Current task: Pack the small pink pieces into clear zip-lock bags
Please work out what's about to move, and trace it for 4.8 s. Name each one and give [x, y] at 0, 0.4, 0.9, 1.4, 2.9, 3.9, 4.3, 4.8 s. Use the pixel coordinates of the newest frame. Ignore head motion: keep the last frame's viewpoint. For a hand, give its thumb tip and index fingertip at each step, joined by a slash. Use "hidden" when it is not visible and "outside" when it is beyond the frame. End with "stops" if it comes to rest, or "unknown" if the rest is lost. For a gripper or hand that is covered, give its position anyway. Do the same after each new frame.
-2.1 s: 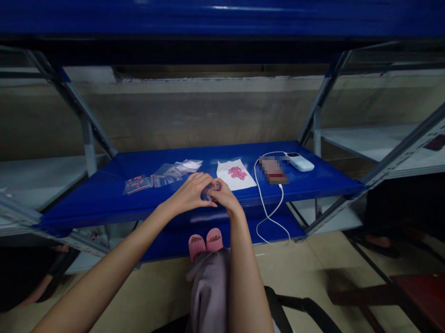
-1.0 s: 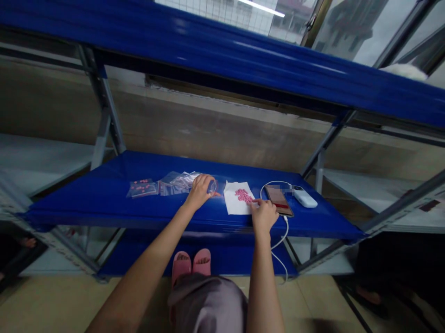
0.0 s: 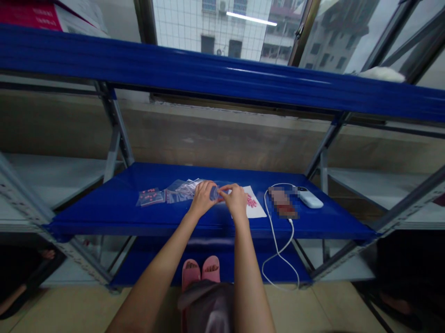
right hand: [221, 190]/[221, 191] [221, 191]/[220, 191] [221, 191]/[219, 191] [242, 196]/[241, 193] [235, 191]/[233, 192] [227, 190]/[225, 189] [253, 208]/[252, 203] [246, 204]/[246, 202]

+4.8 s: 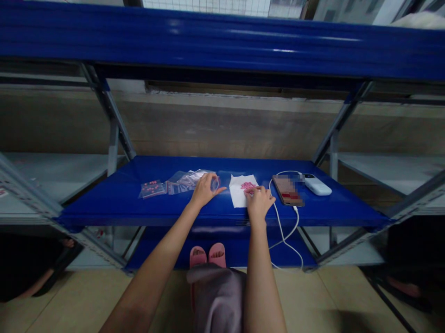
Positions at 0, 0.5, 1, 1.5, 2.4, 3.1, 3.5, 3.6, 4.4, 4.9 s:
left hand: [224, 187]/[217, 180] [222, 186]/[217, 180] [219, 185]/[217, 180] [225, 187]/[216, 180] [215, 178]/[210, 176] [224, 187]/[218, 180] stops
right hand: [248, 193]/[248, 191] [226, 180]/[224, 181] [219, 181]/[216, 182] [245, 191]/[243, 189] [248, 191]/[249, 189] [248, 189]/[247, 188] [246, 183]/[244, 183] [237, 180]/[235, 180] [228, 178]/[224, 178] [254, 193]/[254, 192]

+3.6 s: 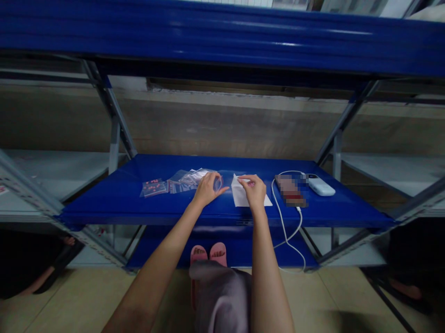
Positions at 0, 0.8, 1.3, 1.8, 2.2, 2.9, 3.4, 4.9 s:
right hand: [240, 179]/[237, 179] [231, 177]/[227, 178] [257, 193]/[256, 191] [253, 193]/[254, 192] [232, 178]/[231, 179] [232, 178]/[229, 179] [262, 190]/[260, 188] [228, 180]/[226, 181]

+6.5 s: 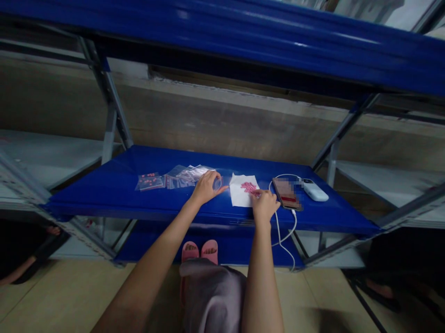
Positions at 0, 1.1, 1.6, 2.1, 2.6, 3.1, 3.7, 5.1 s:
clear zip-lock bag: [217, 183] [213, 187] [213, 186] [221, 192] [225, 204] [231, 203] [241, 209] [215, 216]
left hand: [226, 187]/[219, 181] [222, 185]/[219, 180] [225, 186]/[222, 180] [222, 184]/[226, 183] [218, 181]/[224, 182] [215, 174]/[214, 177] [219, 177]/[219, 181] [216, 188]/[210, 193]
right hand: [254, 195]/[254, 193] [220, 182]/[219, 182] [226, 179]/[221, 174] [224, 183]/[220, 177] [223, 179]/[221, 180] [226, 179]/[226, 174] [228, 180]/[228, 182] [217, 187]/[216, 191]

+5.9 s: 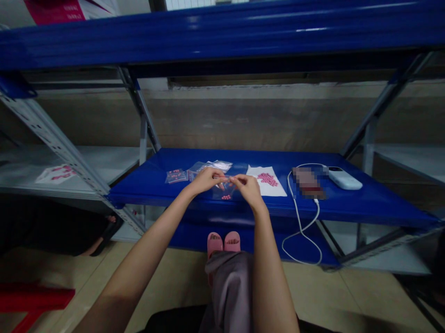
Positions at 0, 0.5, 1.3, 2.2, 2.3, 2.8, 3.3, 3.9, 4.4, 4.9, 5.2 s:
clear zip-lock bag: [225, 190] [177, 161] [174, 174] stops
clear zip-lock bag: hidden [198, 169] [198, 169] [199, 168] [200, 165] [225, 180] [239, 189] [237, 187] [238, 188] [241, 189] [242, 191]
left hand: [229, 180]/[227, 184] [181, 157]/[183, 157] [180, 172]/[178, 173] [193, 167]/[193, 167] [195, 164]/[194, 164] [229, 178]/[229, 179] [241, 186]/[237, 188] [236, 179]/[235, 185] [236, 181]/[235, 187] [242, 190]/[241, 191] [242, 189]/[245, 189]
right hand: [229, 177]/[228, 182] [234, 175]/[231, 172] [232, 183]/[229, 182] [233, 184]/[229, 182] [233, 183]/[229, 181] [228, 177]/[226, 172] [238, 181]/[236, 182] [242, 180]/[237, 180] [239, 185]/[238, 178] [239, 186]/[235, 183] [238, 188]/[233, 179]

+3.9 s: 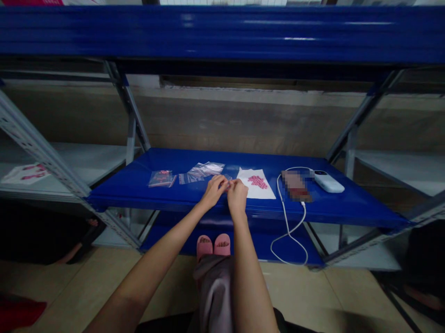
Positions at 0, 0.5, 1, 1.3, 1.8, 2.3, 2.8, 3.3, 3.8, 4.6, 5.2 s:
clear zip-lock bag: [228, 190] [229, 191] [232, 192] [232, 194] [229, 200] [229, 200] [226, 191] [230, 192] [225, 193] stops
left hand: [227, 182]/[226, 188] [226, 184]/[225, 189] [232, 192]/[232, 193] [233, 191]/[235, 191] [233, 210]/[237, 187] [231, 208]/[238, 187] [230, 196]/[232, 182] [231, 202]/[237, 182] [232, 198]/[235, 184] [232, 200]/[236, 183] [229, 199]/[233, 188]
right hand: [233, 183]/[228, 183] [229, 187]/[229, 181] [230, 189]/[226, 185] [229, 190]/[224, 181] [228, 189]/[223, 186] [229, 191]/[224, 189] [227, 188]/[225, 178] [230, 188]/[227, 191] [224, 189]/[224, 192] [226, 189]/[226, 186] [224, 191]/[224, 188]

